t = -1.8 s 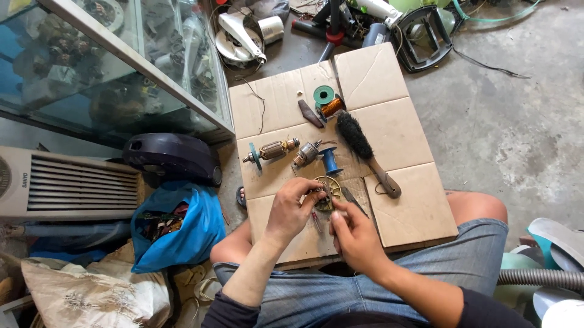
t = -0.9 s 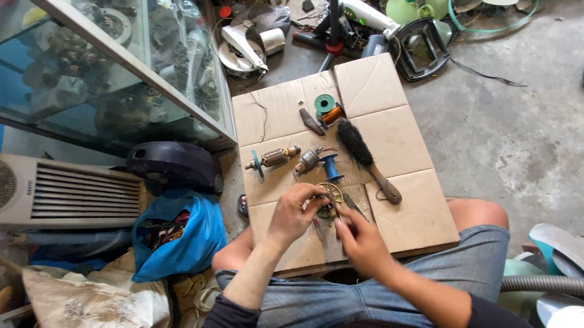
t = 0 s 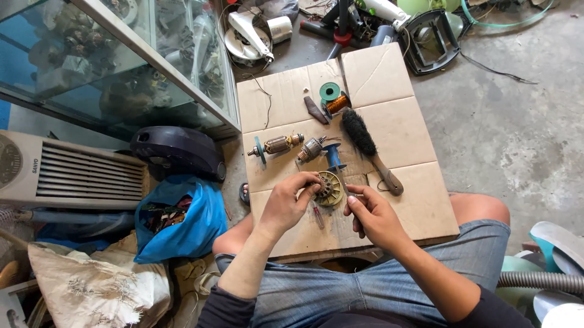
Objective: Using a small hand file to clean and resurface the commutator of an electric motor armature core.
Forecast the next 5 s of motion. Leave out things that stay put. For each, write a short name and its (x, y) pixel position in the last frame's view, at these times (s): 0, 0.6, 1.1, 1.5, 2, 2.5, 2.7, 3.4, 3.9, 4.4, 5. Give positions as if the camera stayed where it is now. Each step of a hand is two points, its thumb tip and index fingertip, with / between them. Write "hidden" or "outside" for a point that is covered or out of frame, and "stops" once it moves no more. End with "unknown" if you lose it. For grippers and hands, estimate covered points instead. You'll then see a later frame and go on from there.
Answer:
small hand file: (345, 190) (344, 198) (336, 195) (338, 190) (339, 201) (338, 206) (336, 197) (332, 196) (335, 208) (344, 214) (342, 208)
left hand: (319, 187)/(321, 182) (311, 181)/(313, 173) (328, 185)/(323, 168) (339, 195)/(330, 174) (341, 188)/(338, 178) (340, 186)/(335, 176) (340, 183)/(335, 175) (338, 181)/(334, 176) (338, 185)/(334, 177) (340, 193)/(332, 180) (347, 192)/(340, 178)
right hand: (353, 198)/(346, 188) (345, 204)/(338, 191) (338, 194)/(332, 200) (341, 194)/(332, 200) (342, 205)/(337, 218) (340, 212)/(338, 237) (338, 193)/(339, 216) (335, 194)/(336, 222) (335, 215)/(337, 218) (346, 212)/(350, 236) (350, 208)/(339, 194)

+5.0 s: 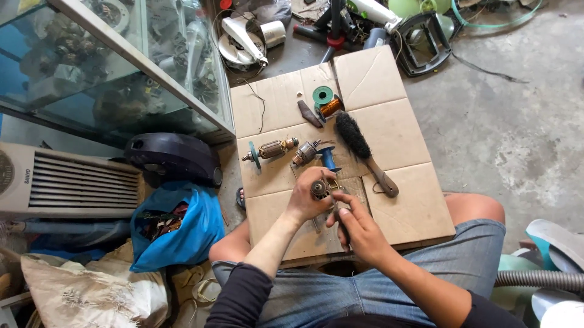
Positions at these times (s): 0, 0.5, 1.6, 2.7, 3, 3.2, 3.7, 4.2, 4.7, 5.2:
small hand file: (337, 210) (327, 218) (326, 211) (328, 200) (328, 196) (329, 202) (329, 197) (329, 204) (330, 196) (332, 213)
left hand: (341, 194)/(335, 179) (335, 185)/(333, 179) (335, 183)/(332, 180) (333, 182)/(332, 181) (332, 181)/(333, 177) (334, 185)/(332, 182) stops
right hand: (345, 210)/(334, 196) (330, 225)/(325, 239) (325, 218)/(324, 228) (329, 205)/(329, 212) (329, 205)/(328, 208) (329, 210)/(328, 219) (331, 206)/(329, 217) (330, 211)/(329, 224) (334, 202)/(328, 208) (334, 218)/(328, 224)

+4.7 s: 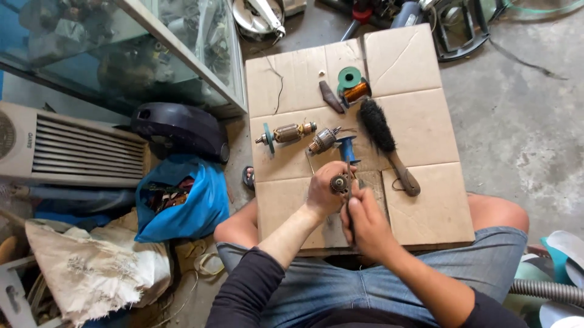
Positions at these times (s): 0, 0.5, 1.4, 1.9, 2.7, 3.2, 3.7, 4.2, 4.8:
small hand file: (349, 194) (350, 213) (348, 191) (357, 193) (351, 198) stops
right hand: (354, 202)/(346, 206) (352, 219)/(344, 223) (354, 203)/(345, 202) (361, 198)/(353, 196) stops

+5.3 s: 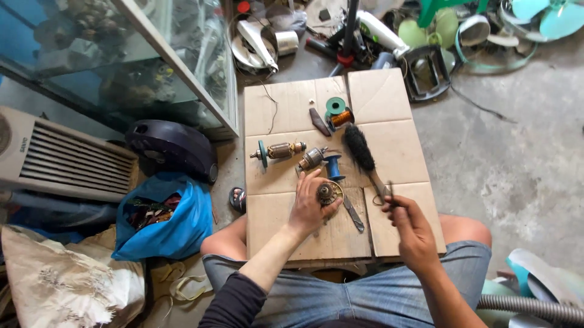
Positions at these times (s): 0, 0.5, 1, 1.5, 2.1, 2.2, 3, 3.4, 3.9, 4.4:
motor armature with bare slotted core: (326, 193) (330, 224) (325, 241) (323, 236) (316, 233) (320, 234) (322, 237) (328, 244) (328, 239) (332, 241)
small hand file: (391, 196) (375, 232) (369, 210) (368, 210) (359, 209) (344, 229) (353, 223) (353, 225) (344, 230) (337, 241)
left hand: (342, 200)/(328, 184) (354, 237)/(340, 214) (344, 249)/(333, 231) (340, 243)/(334, 227) (332, 238)/(322, 221) (338, 240)/(328, 223) (338, 241)/(339, 220) (323, 259)/(337, 227) (348, 248)/(343, 226) (350, 253)/(343, 237)
right hand: (398, 210)/(389, 198) (395, 205)/(383, 222) (393, 191)/(384, 210) (377, 195)/(376, 213) (381, 193)/(382, 215) (361, 211)/(359, 225) (376, 199)/(374, 219) (373, 199)/(379, 221) (362, 208)/(367, 228) (358, 216)/(363, 237)

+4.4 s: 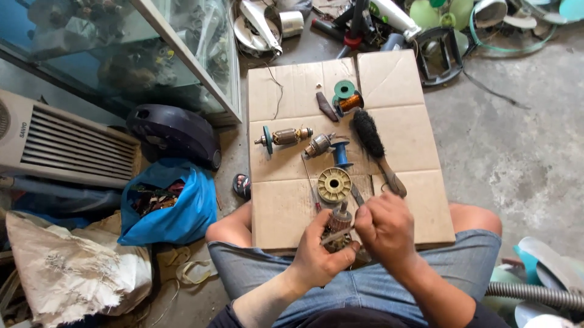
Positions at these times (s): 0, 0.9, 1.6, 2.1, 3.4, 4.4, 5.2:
small hand file: (342, 233) (347, 223) (372, 195) (348, 213) (352, 214) (342, 224) (353, 215)
left hand: (355, 245)/(348, 230) (356, 239)/(352, 219) (354, 242)/(348, 229) (350, 235)/(343, 220) (352, 233)/(349, 216) (354, 241)/(349, 231) (351, 239)/(344, 224)
right hand: (363, 209)/(368, 230) (367, 201)/(365, 223) (394, 182)/(393, 206) (372, 199)/(378, 221) (372, 200)/(373, 228) (364, 209)/(364, 230) (373, 200)/(376, 222)

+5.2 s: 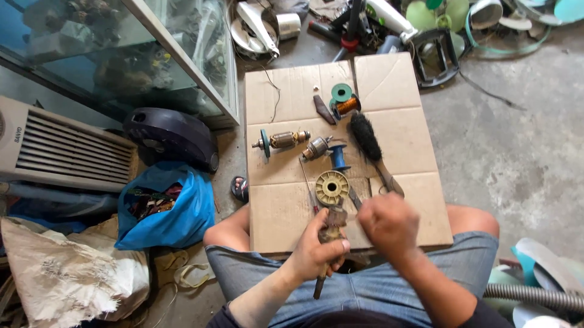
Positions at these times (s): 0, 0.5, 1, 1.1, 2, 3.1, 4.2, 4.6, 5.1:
motor armature with bare slotted core: (330, 233) (324, 228) (328, 239) (328, 241) (330, 241) (317, 230) (327, 235) stops
small hand file: (350, 218) (388, 187) (353, 231) (344, 231) (345, 235) (374, 203) (339, 222) (339, 221) (332, 227)
left hand: (349, 243)/(341, 227) (343, 242)/(326, 213) (335, 240)/(344, 221) (333, 245)/(343, 225) (348, 248)/(341, 229) (341, 240)/(330, 217) (340, 245)/(334, 222) (345, 247)/(338, 220) (342, 248)/(336, 227)
right hand: (371, 202)/(374, 224) (393, 194)/(383, 193) (357, 229)/(357, 222) (348, 225)/(352, 222) (346, 232)/(360, 224) (379, 201)/(382, 201) (342, 219)/(360, 222) (340, 219)/(351, 219) (333, 227)/(351, 225)

